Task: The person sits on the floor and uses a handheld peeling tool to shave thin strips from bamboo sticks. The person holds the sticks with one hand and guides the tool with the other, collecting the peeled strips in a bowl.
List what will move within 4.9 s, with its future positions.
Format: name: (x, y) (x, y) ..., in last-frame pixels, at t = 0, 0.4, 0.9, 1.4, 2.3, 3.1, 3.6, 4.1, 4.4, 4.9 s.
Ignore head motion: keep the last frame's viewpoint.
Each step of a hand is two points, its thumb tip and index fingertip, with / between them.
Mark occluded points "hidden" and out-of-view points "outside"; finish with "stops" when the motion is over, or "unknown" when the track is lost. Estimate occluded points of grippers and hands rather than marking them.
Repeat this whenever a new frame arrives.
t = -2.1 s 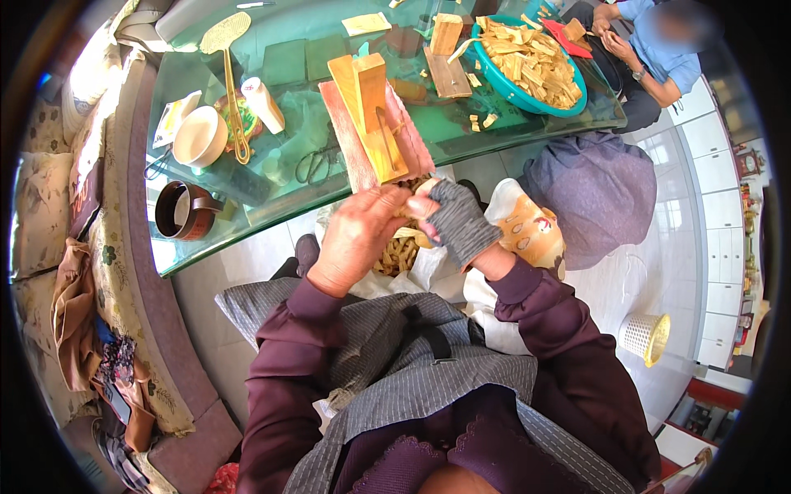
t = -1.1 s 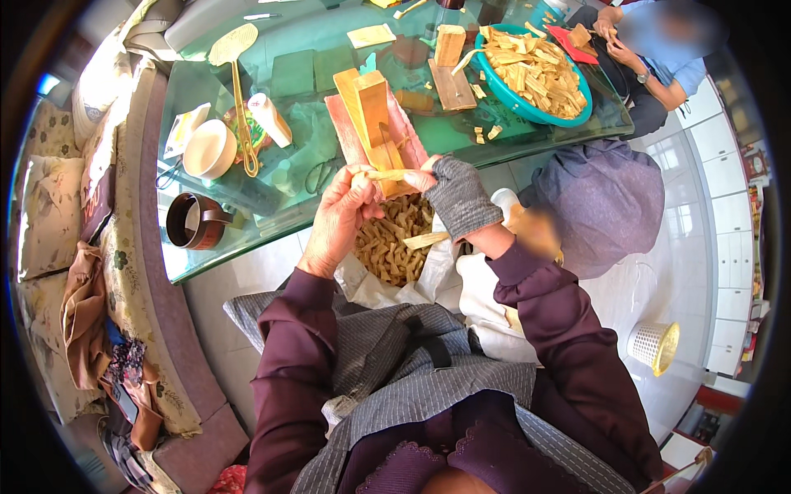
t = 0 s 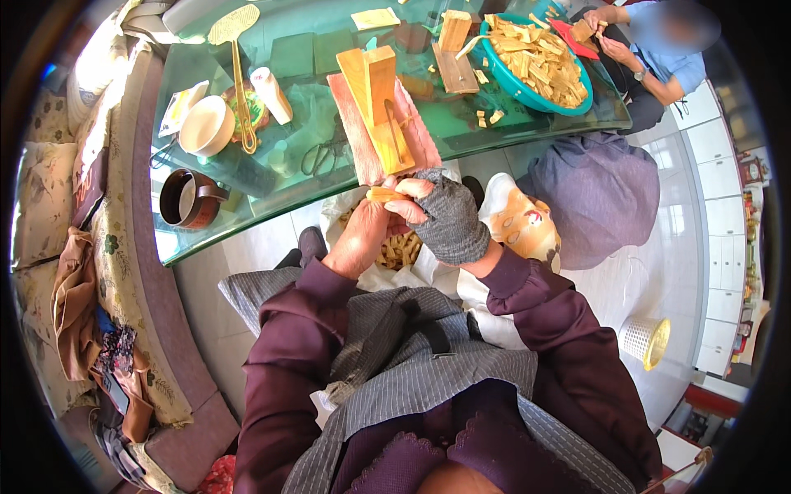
long pale yellow strip: (387, 195) (389, 211) (401, 191) (396, 192) (394, 170) (404, 201) (391, 207) (395, 141) (397, 148) (385, 223)
left hand: (404, 200)/(418, 204) (404, 200)/(423, 208) (411, 220)/(419, 214) (392, 179)/(392, 165) (388, 176)/(390, 169) (400, 212)/(402, 185) (378, 191)/(379, 176) (373, 141)/(376, 138) (380, 150)/(375, 149) (398, 188)/(417, 200)
right hand: (402, 208)/(392, 194) (397, 228)/(398, 207) (404, 196)/(408, 186) (394, 179)/(397, 190) (399, 176)/(403, 181) (404, 192)/(414, 198) (393, 224)/(398, 222) (410, 141)/(422, 145) (410, 146)/(422, 150) (387, 228)/(391, 215)

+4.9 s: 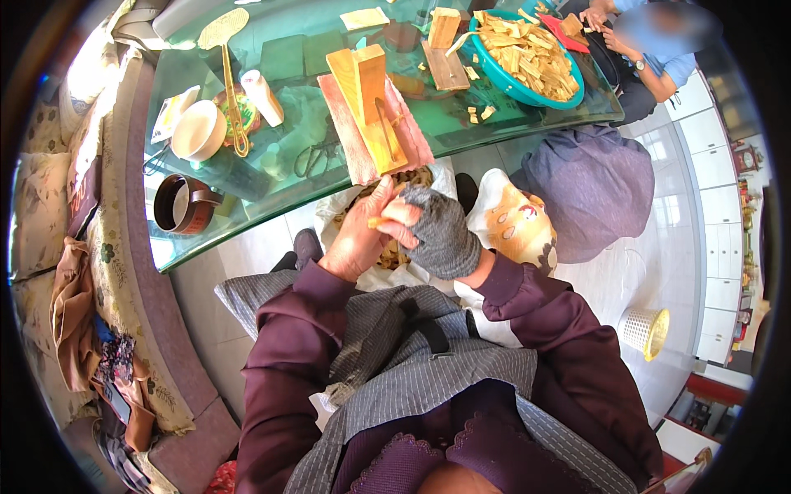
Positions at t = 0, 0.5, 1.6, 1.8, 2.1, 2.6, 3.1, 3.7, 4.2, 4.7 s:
long pale yellow strip: (378, 222) (397, 182) (403, 175) (411, 187) (418, 186) (402, 209) (381, 177) (379, 133) (390, 172) (388, 204)
left hand: (390, 187)/(409, 198) (396, 205)/(405, 203) (392, 185)/(399, 178) (401, 191)/(402, 189) (388, 196)/(388, 195) (386, 213)/(397, 192) (367, 175)/(369, 167) (364, 136)/(365, 143) (389, 189)/(397, 200) (406, 201)/(418, 198)
right hand: (380, 227)/(384, 215) (395, 186)/(398, 183) (407, 178)/(405, 186) (425, 160)/(417, 178) (447, 151)/(443, 169) (394, 218)/(405, 220) (392, 187)/(403, 189) (397, 132)/(407, 134) (397, 190)/(396, 178) (390, 207)/(387, 194)

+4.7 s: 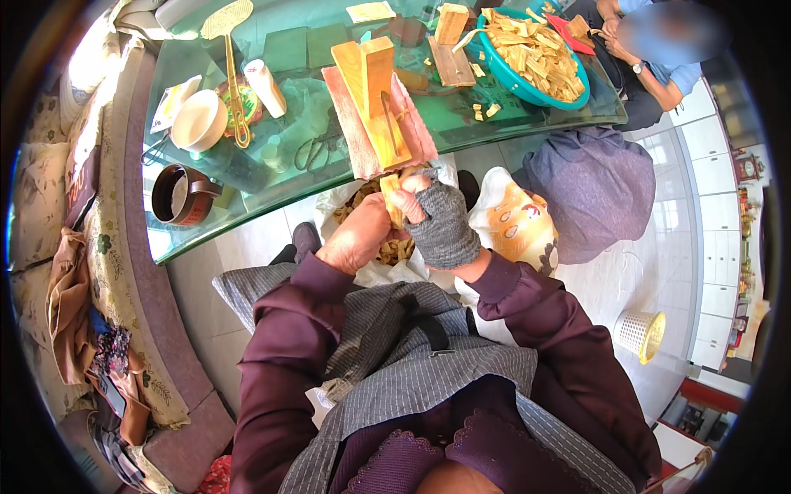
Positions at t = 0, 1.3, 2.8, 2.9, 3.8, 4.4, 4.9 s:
long pale yellow strip: (392, 198) (402, 164) (386, 214) (386, 199) (382, 190) (387, 191) (386, 170)
left hand: (410, 195)/(422, 193) (395, 179)/(399, 177) (378, 198)/(379, 180) (373, 188)/(369, 167) (366, 167)/(381, 162) (375, 188)/(380, 163) (377, 171)/(386, 166)
right hand: (394, 201)/(392, 187) (406, 172)/(401, 175) (388, 241)/(391, 240) (392, 225)/(395, 225) (381, 204)/(381, 188) (388, 164)/(384, 180) (394, 183)/(400, 169)

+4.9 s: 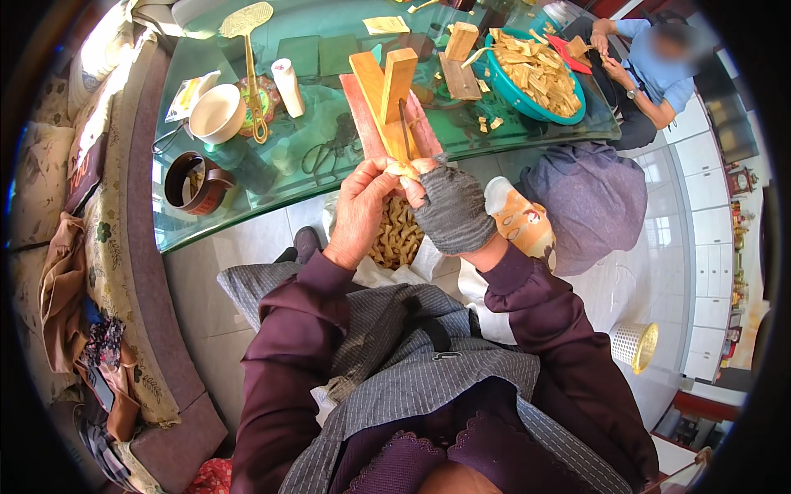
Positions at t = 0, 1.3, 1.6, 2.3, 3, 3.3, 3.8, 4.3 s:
long pale yellow strip: (400, 170) (421, 192) (418, 197) (411, 191) (404, 184) (401, 199) (406, 143) (402, 147)
left hand: (392, 172)/(400, 168) (402, 203)/(401, 194) (399, 214)/(407, 193) (344, 169)/(342, 167) (387, 184)/(387, 171) (389, 184)/(391, 173) (389, 143)/(393, 141) (387, 143)/(383, 147)
right hand: (408, 182)/(413, 171) (438, 166)/(441, 174) (398, 211)/(413, 214) (407, 289)/(410, 279) (417, 200)/(422, 179) (412, 211)/(416, 211) (422, 146)/(423, 148) (409, 139)/(416, 146)

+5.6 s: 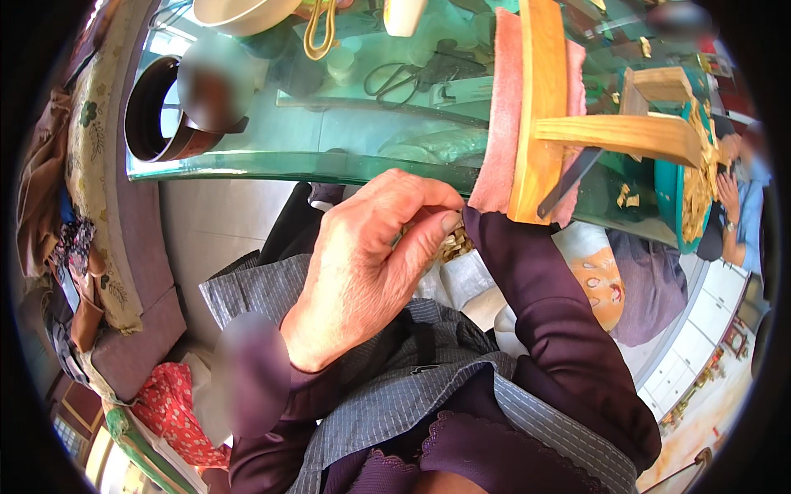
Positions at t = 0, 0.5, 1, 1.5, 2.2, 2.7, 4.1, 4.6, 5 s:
long pale yellow strip: hidden hidden (459, 213) (461, 492) outside (346, 334) (367, 381) (386, 418) (415, 448)
left hand: (450, 220)/(450, 206) (418, 190)/(417, 177) (446, 299)/(448, 296) (423, 312)/(472, 308) (322, 468)/(308, 429) (265, 420)/(285, 422) (381, 365)/(403, 362) (385, 430)/(376, 415) (388, 447)/(395, 436)
right hand: (459, 169)/(462, 169) (439, 199)/(439, 194) (473, 219)/(461, 214) (490, 490)/(485, 487) outside (495, 270)/(492, 239) (380, 419)/(383, 391) (405, 438)/(397, 408) (432, 467)/(431, 452)

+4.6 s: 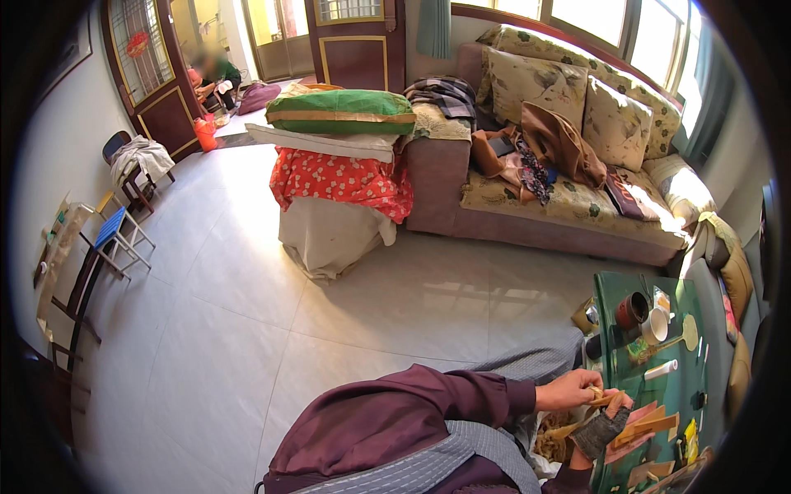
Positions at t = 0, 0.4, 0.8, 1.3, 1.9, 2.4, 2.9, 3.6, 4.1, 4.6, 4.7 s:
long pale yellow strip: (598, 398) (593, 414) (598, 452) (604, 460) (597, 439) (605, 438) (597, 449) (605, 435) (626, 432) stops
left hand: (594, 399)/(596, 394) (594, 401)/(598, 402) (598, 440)/(609, 437) (604, 455)/(611, 452) (601, 434)/(602, 433) (608, 433)/(608, 432) (594, 443)/(612, 439) (605, 422)/(612, 420) (631, 417)/(628, 418) (617, 420)/(614, 416) (612, 425)/(612, 419)
right hand: (620, 396)/(611, 397) (619, 409)/(616, 408) (619, 438)/(610, 435) (613, 462)/(605, 458) (591, 445)/(597, 442) (598, 447)/(595, 448) (593, 457)/(586, 456) (602, 443)/(609, 431) (627, 437)/(620, 439) stops

